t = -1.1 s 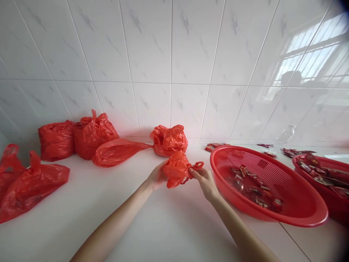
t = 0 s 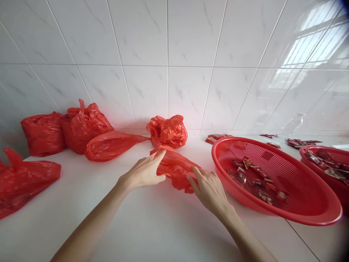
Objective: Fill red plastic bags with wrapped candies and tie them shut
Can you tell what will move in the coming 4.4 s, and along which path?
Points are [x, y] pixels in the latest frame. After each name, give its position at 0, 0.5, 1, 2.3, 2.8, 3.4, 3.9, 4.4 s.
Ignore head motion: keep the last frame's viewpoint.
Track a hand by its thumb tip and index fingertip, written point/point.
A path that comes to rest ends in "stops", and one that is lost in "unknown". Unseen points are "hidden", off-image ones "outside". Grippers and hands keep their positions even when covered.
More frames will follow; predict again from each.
red plastic bag: [176, 167] [171, 170] [171, 177] [171, 175] [172, 183] [172, 180] [176, 181] [172, 177]
left hand: [164, 173]/[167, 152] [159, 166]/[157, 143] [165, 178]/[159, 186] unknown
right hand: [190, 175]/[191, 176] [180, 183]/[184, 198] [179, 188]/[183, 201] [185, 182]/[182, 183] [187, 195]/[193, 192] [187, 190]/[188, 184] [189, 187]/[191, 183] [193, 186]/[192, 190]

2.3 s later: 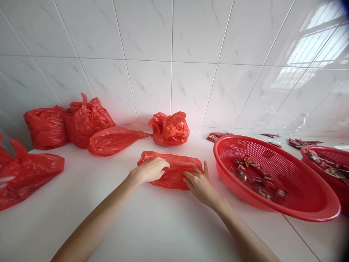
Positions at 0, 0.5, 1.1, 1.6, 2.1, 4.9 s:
red plastic bag: [173, 170] [174, 178] [174, 176] [178, 177] [174, 173] [182, 175]
right hand: [187, 177]/[184, 179] [188, 190]/[195, 187] [188, 185]/[190, 180] [190, 183]/[192, 179] [194, 181]/[193, 185] [249, 177]/[248, 171]

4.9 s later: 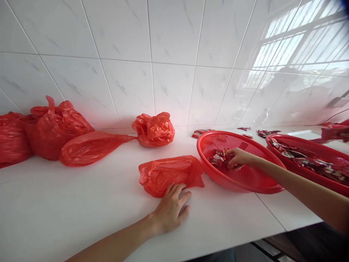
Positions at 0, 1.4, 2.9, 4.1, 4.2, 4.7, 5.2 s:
red plastic bag: [170, 174] [173, 178] [176, 175] [163, 169] stops
handful of wrapped candies: [222, 158] [174, 171] [175, 178] [166, 164] hidden hidden hidden
left hand: [188, 208]/[193, 198] [188, 212]/[194, 204] [187, 211]/[195, 207] [143, 163]/[144, 148] [137, 161]/[138, 145] [125, 156]/[125, 149] [132, 153]/[129, 146]
right hand: [228, 168]/[227, 162] [173, 170]/[172, 169] unknown

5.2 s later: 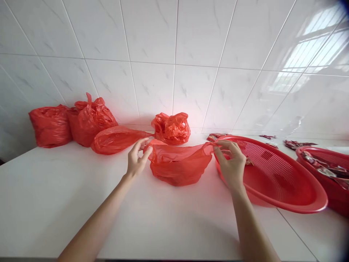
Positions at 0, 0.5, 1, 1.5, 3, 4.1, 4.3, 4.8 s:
red plastic bag: [179, 164] [184, 169] [189, 170] [190, 169] [191, 177] [180, 161] [179, 167] [187, 178]
left hand: [151, 148]/[149, 141] [178, 146]/[178, 146] [206, 145]/[203, 143] [198, 144]/[196, 138] [197, 148]/[198, 146] [152, 110]/[155, 118] [158, 118]/[157, 127] [188, 134]/[192, 138]
right hand: [215, 147]/[216, 143] [213, 146]/[210, 144] [211, 150]/[209, 146] [213, 151]/[213, 148] [197, 158]/[192, 154] [226, 120]/[220, 130] [215, 118]/[210, 130] [189, 131]/[190, 145]

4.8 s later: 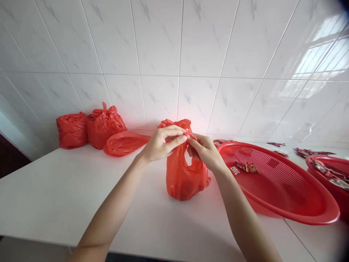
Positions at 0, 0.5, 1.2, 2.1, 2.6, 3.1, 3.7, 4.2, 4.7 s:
red plastic bag: [185, 178] [181, 176] [176, 171] [177, 168] [176, 161] [171, 153] [184, 184] [174, 170] [176, 171]
left hand: [186, 138]/[190, 142] [183, 137]/[176, 149] [182, 135]/[175, 147] [172, 138]/[174, 135] [166, 141]/[164, 137] [159, 130]/[156, 129] [187, 148]/[188, 145] [165, 126]/[162, 124] [160, 124]/[157, 122]
right hand: [188, 136]/[190, 148] [185, 152]/[181, 150] [183, 148]/[185, 147] [193, 147]/[192, 150] [203, 159]/[205, 165] [201, 141]/[202, 144] [186, 141]/[189, 131] [167, 155]/[170, 158] [168, 154]/[173, 159]

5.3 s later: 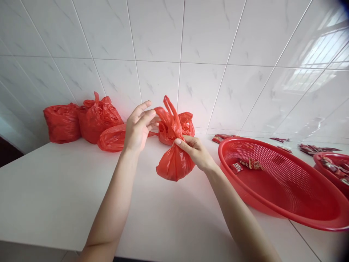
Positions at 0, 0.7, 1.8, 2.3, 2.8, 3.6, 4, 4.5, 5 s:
red plastic bag: [175, 160] [172, 157] [132, 143] [76, 151] [39, 156] stops
red plastic bag: hidden hidden hidden hidden hidden [174, 117] [180, 136] [182, 157] [183, 147]
left hand: [156, 112]/[154, 103] [177, 131]/[173, 139] [121, 111]/[117, 121] unknown
right hand: [178, 140]/[185, 150] [181, 147]/[178, 143] [199, 140]/[195, 139] [198, 152]/[192, 148] [189, 166]/[185, 159] [178, 193]/[174, 173] [186, 143]/[183, 131] [184, 155]/[179, 146] [201, 146]/[196, 140]

